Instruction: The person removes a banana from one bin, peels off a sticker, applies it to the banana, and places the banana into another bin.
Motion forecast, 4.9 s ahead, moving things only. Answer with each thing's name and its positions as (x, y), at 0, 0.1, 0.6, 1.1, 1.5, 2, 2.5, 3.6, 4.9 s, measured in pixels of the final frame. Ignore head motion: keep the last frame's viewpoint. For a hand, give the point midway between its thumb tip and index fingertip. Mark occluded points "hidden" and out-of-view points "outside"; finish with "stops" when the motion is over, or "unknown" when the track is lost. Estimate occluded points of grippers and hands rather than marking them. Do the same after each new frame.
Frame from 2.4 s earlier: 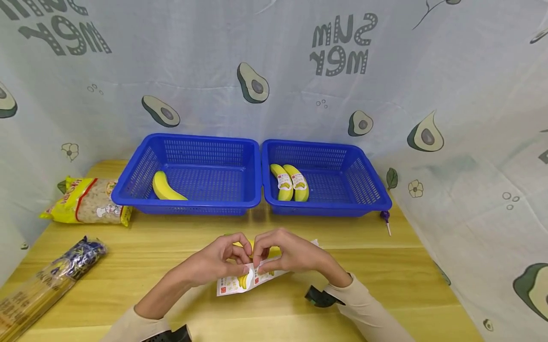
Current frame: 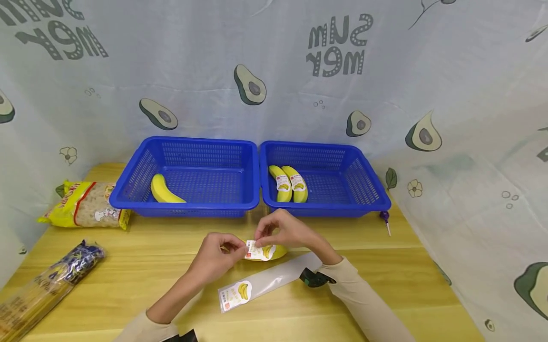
yellow banana: (253, 252) (253, 252) (253, 252) (253, 252) (256, 250) (256, 249) (258, 252) (273, 253) (295, 203)
banana label sticker: (260, 251) (259, 249) (258, 250) (257, 251) (256, 250) (258, 250) (260, 253) (274, 254) (294, 200)
left hand: (255, 252) (254, 252) (253, 255) (252, 252) (257, 248) (254, 249) (252, 248) (262, 234) (280, 209)
right hand: (266, 246) (269, 245) (270, 245) (268, 245) (263, 251) (267, 252) (265, 248) (280, 244) (306, 189)

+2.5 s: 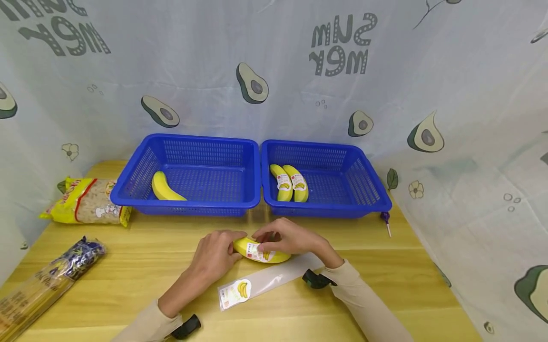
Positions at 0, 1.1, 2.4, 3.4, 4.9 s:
yellow banana: (259, 252) (273, 253) (296, 203) (309, 177) (312, 175)
banana label sticker: (260, 253) (275, 254) (295, 200) (308, 172) (310, 170)
left hand: (252, 247) (263, 234) (281, 208) (278, 204) (277, 203)
right hand: (266, 247) (281, 244) (307, 189) (319, 162) (322, 164)

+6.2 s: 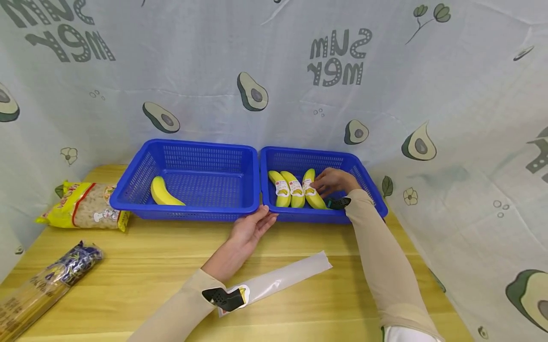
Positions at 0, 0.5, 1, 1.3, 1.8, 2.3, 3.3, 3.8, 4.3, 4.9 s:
left hand: (276, 209) (275, 209) (280, 223) (267, 232) (221, 227) (177, 220) (124, 198) (124, 195) stops
right hand: (322, 187) (321, 188) (323, 186) (329, 180) (332, 168) (324, 158) (289, 150) (263, 145) (238, 150) (210, 166)

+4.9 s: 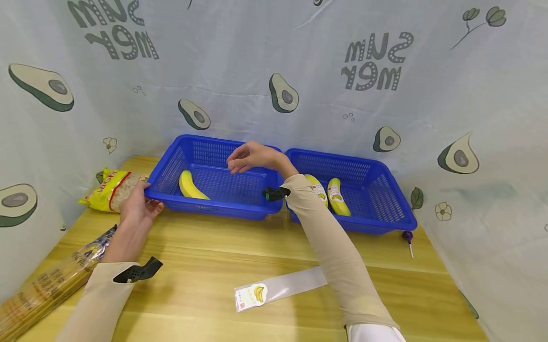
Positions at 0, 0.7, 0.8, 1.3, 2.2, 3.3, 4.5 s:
yellow banana: (189, 188) (189, 188) (189, 188) (191, 187) (208, 185) (210, 186) (226, 171)
right hand: (238, 164) (207, 174) (202, 175) (185, 185) (217, 174) (221, 185) (240, 169)

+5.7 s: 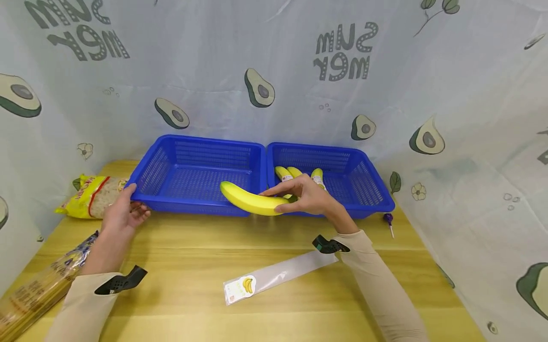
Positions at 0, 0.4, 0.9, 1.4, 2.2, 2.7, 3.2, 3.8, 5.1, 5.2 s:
yellow banana: (256, 203) (258, 219) (260, 232) (264, 234) stops
banana label sticker: (241, 289) (241, 289) (241, 289) (241, 287) (239, 284) (241, 286) (254, 279) (267, 254) stops
white sticker backing strip: (281, 274) (281, 274) (281, 274) (280, 271) (279, 271) (283, 276) (292, 272) (300, 258) (293, 239) (293, 239)
right hand: (279, 204) (283, 219) (285, 231) (285, 235) (286, 241) (284, 241) (280, 244) (272, 254) stops

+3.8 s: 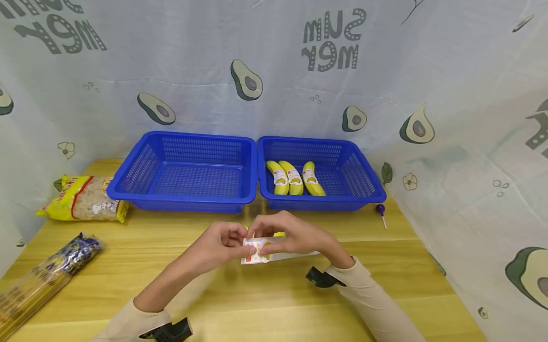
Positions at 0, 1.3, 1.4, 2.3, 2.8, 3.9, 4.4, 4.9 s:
banana label sticker: (258, 250) (257, 247) (257, 247) (257, 247) (261, 250) (263, 260) (260, 253) (260, 245)
white sticker backing strip: (292, 253) (284, 234) (284, 234) (284, 232) (283, 234) (294, 271) (296, 282) (295, 283)
left hand: (261, 251) (256, 247) (257, 247) (257, 245) (256, 245) (253, 272) (251, 280) (250, 248)
right hand: (263, 250) (264, 246) (264, 246) (270, 246) (272, 249) (273, 254) (270, 247) (267, 238)

